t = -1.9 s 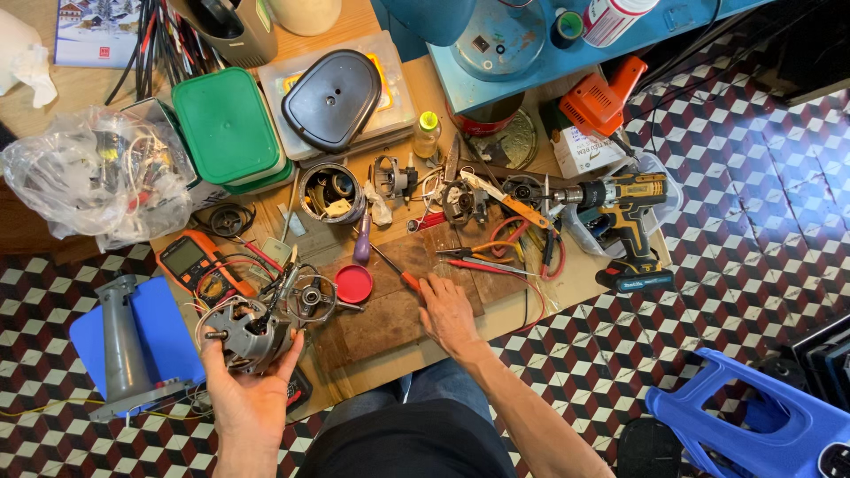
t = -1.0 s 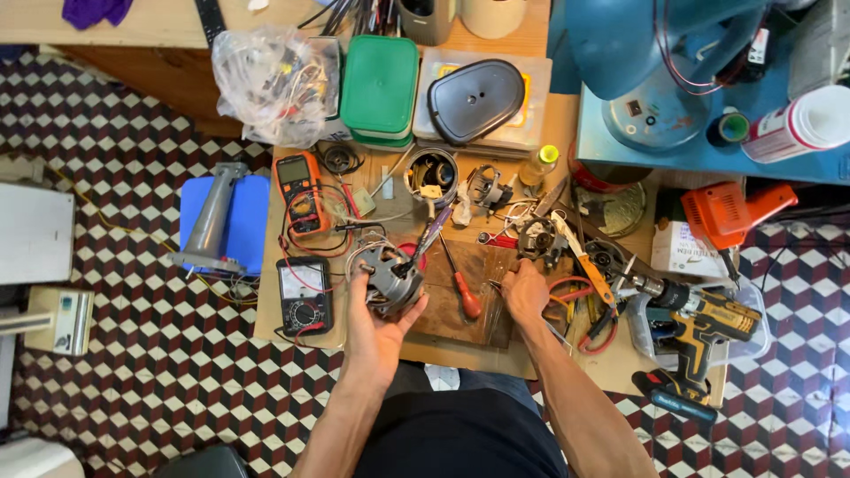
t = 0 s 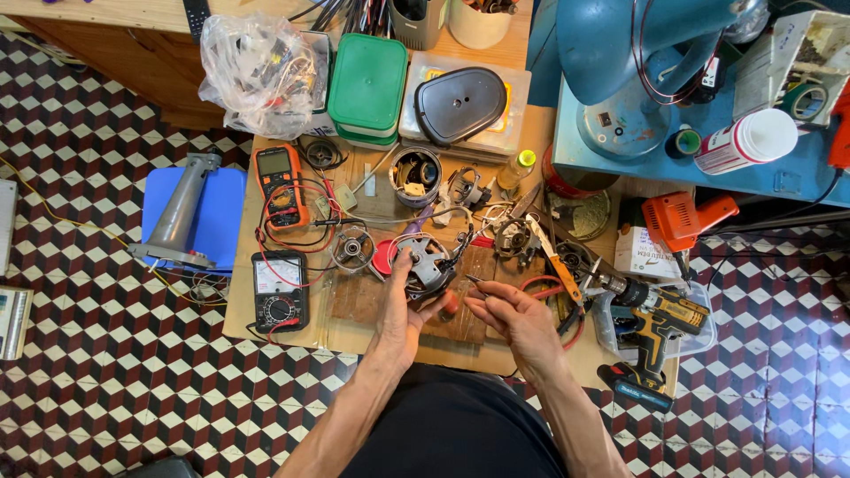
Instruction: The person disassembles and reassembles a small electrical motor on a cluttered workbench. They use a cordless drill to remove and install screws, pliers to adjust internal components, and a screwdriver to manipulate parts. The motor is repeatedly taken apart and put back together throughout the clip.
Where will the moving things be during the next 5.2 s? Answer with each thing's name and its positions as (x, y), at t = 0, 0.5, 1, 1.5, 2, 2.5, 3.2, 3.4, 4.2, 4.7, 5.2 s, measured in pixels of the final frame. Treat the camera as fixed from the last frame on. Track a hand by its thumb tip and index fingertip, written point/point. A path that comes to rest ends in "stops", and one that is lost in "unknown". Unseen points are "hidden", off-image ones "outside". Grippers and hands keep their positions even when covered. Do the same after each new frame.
small grey electric motor: (425, 266) (395, 273) (318, 261) (361, 257) (384, 259) (396, 261) (406, 266) (409, 261) (423, 286) (421, 272) (432, 266)
yellow and black cordless drill: (660, 324) (660, 324) (660, 324) (660, 324) (660, 324) (660, 324) (660, 324) (660, 324) (660, 324) (664, 339) (633, 399)
red and black multimeter probes: (489, 292) (469, 285) (421, 293) (435, 286) (457, 286) (453, 279) (447, 289) (451, 288) (505, 307) stops
left hand: (403, 256)/(428, 261) (397, 288)/(373, 255) (304, 260)/(288, 232) (334, 256)/(354, 236) (371, 263)/(365, 233) (386, 260)/(378, 240) (392, 264)/(387, 247) (398, 254)/(392, 247) (394, 272)/(430, 274) (394, 258)/(420, 262) (406, 253)/(424, 258)
right hand: (491, 297)/(480, 285) (464, 282)/(459, 252) (424, 276)/(420, 251) (445, 277)/(440, 261) (461, 279)/(458, 266) (443, 292)/(443, 277) (445, 279)/(437, 285) (451, 308)/(456, 291) (691, 367)/(692, 368) (632, 352)/(658, 349) (605, 386)/(615, 366)

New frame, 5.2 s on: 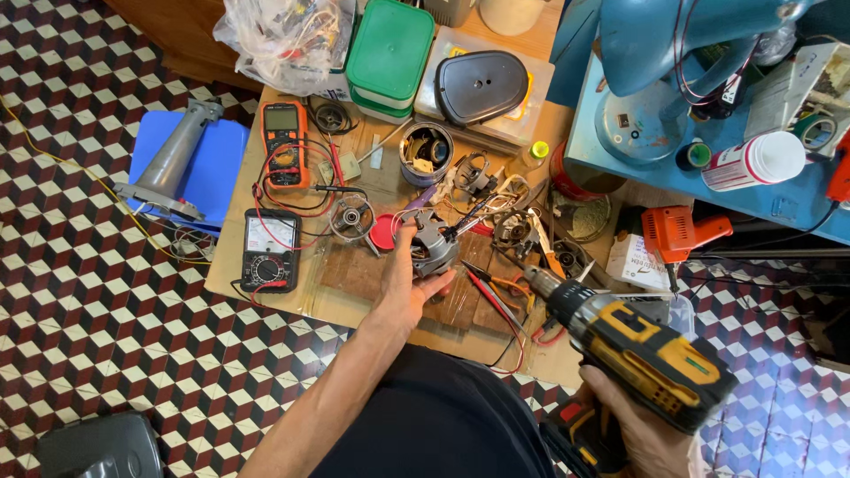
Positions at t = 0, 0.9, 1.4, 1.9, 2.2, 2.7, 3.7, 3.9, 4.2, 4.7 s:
yellow and black cordless drill: (635, 365) (582, 309) (581, 309) (578, 313) (582, 310) (581, 314) (570, 286) (554, 271) (537, 264) (536, 260)
left hand: (409, 227)/(422, 238) (417, 230)/(412, 235) (418, 230)/(414, 234) (416, 230)/(412, 233) (417, 229)/(413, 232) (417, 229)/(412, 232) (422, 229)/(418, 228) (425, 231)/(418, 229) (430, 238)/(419, 235) (428, 243)/(421, 242)
right hand: (590, 372)/(600, 355) (561, 329)/(577, 328) (563, 333)/(576, 332) (559, 338)/(579, 338) (566, 334)/(575, 330) (561, 338)/(573, 331) (547, 309)/(554, 308) (527, 297)/(539, 290) (516, 287)/(525, 269) (517, 288)/(519, 278)

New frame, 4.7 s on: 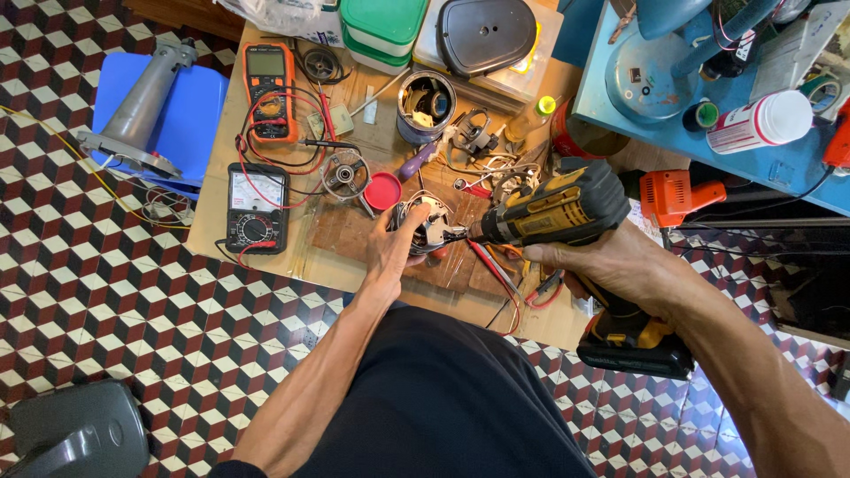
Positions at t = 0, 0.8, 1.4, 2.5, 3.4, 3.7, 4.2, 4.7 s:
small grey electric motor: (421, 224) (418, 228) (420, 234) (355, 137) (449, 210) (488, 207) (512, 205) (519, 205)
yellow and black cordless drill: (566, 223) (557, 228) (548, 246) (658, 342) (671, 283) stops
left hand: (423, 209)/(412, 209) (418, 213)/(408, 211) (419, 220)/(412, 214) (295, 108)/(349, 80) (416, 182)/(452, 174) (497, 214)/(507, 166) (491, 232)/(480, 201) (454, 188)/(447, 186)
right hand: (527, 255)/(526, 246) (515, 263)/(517, 258) (510, 290)/(506, 257) (640, 335)/(624, 326) (553, 259)/(536, 249) (497, 242)/(470, 227) (506, 227)/(509, 214) (504, 231)/(521, 206)

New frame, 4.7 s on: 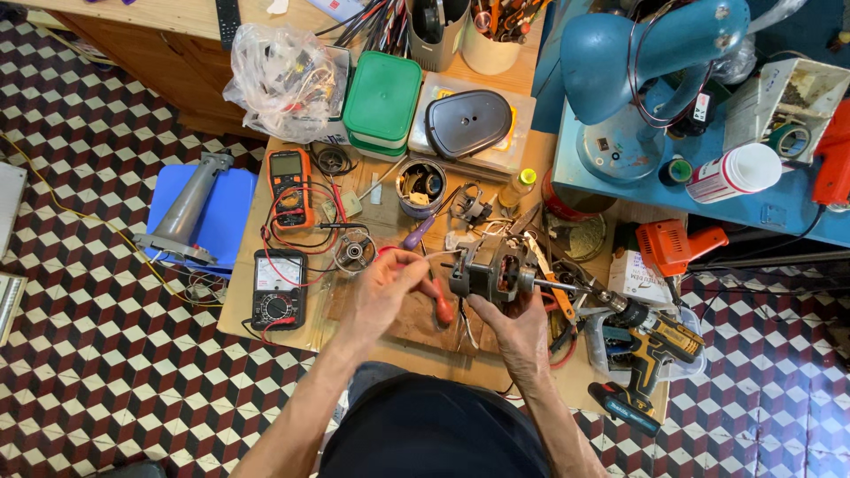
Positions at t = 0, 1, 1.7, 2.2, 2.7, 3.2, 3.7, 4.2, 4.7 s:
small grey electric motor: (489, 274) (385, 310) (389, 303) (397, 301) (391, 295) (400, 296) (384, 288) (404, 299) (413, 298)
orange-handled long-nose pliers: hidden (498, 309) (506, 289) (519, 249) (516, 255) (534, 239) (499, 287) (488, 306) (488, 306)
left hand: (422, 265)/(421, 261) (381, 308)/(391, 300) (399, 309)/(386, 285) (397, 295)/(404, 293) (408, 310)/(396, 283) (399, 320)/(406, 268) (404, 324)/(374, 254) (417, 334)/(393, 269) (432, 335)/(405, 270)
right hand: (473, 300)/(494, 273) (509, 327)/(513, 316) (507, 300)/(515, 295) (512, 264)/(530, 258) (499, 267)/(510, 264) (521, 267)/(543, 240) (495, 297)/(507, 290) (478, 256)/(461, 256) (487, 256)/(474, 256)

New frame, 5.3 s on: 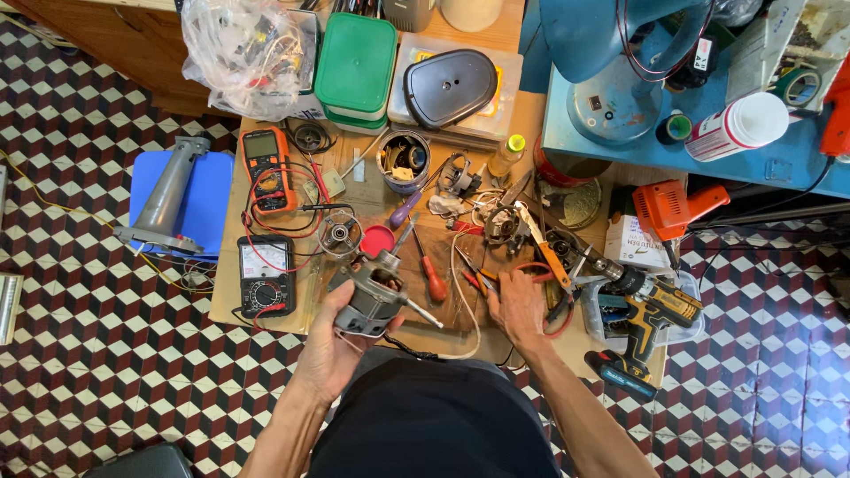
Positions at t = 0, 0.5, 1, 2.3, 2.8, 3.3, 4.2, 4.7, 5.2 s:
small grey electric motor: (368, 297) (329, 287) (373, 286) (384, 300) (382, 300) (393, 304) (422, 279) (426, 251) (407, 243)
orange-handled long-nose pliers: (481, 278) (493, 278) (543, 225) (498, 230) (494, 276) stops
left hand: (344, 285)/(379, 282) (355, 311)/(312, 268) (404, 310)/(355, 256) (344, 282)/(399, 284) (350, 275)/(403, 284) (361, 281)/(412, 286) (419, 306)/(417, 261) (419, 290)/(421, 217) (415, 270)/(403, 219)
right hand: (490, 293)/(501, 278) (489, 273)/(493, 270) (488, 253)/(513, 212) (472, 247)/(479, 243) (483, 236)/(465, 243) (466, 237)/(462, 253) (499, 235)/(487, 247) (517, 246)/(502, 246) (528, 278)/(528, 273)

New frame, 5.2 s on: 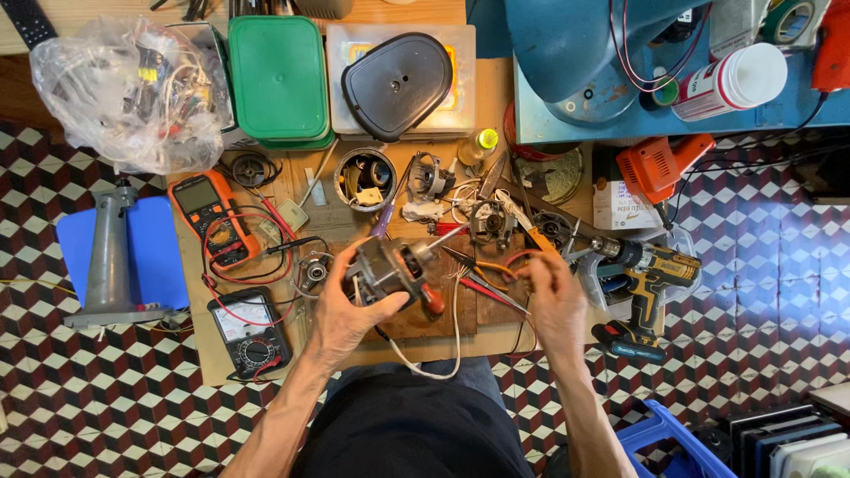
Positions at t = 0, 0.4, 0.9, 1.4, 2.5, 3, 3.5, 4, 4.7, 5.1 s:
small grey electric motor: (386, 272) (397, 276) (409, 266) (399, 270) (390, 269) (387, 269) (390, 276) (397, 283) (400, 290) (419, 299)
orange-handled long-nose pliers: (489, 266) (480, 263) (498, 253) (491, 252) (498, 244) (485, 245) (479, 254) (484, 262) (486, 269) (497, 267)
left hand: (405, 305)/(373, 241) (422, 303)/(377, 247) (432, 293)/(387, 242) (408, 288)/(373, 249) (394, 283)/(372, 252) (388, 273)/(371, 256) (390, 275)/(381, 259) (396, 289)/(402, 280) (382, 277)/(417, 284) (393, 284)/(431, 288)
right hand: (527, 264)/(526, 253) (481, 278)/(482, 261) (495, 259)/(488, 250) (497, 251)/(501, 222) (482, 256)/(486, 224) (486, 259)/(485, 237) (471, 263)/(474, 246) (472, 269)/(477, 278) (473, 274)/(474, 270) (481, 271)/(482, 275)

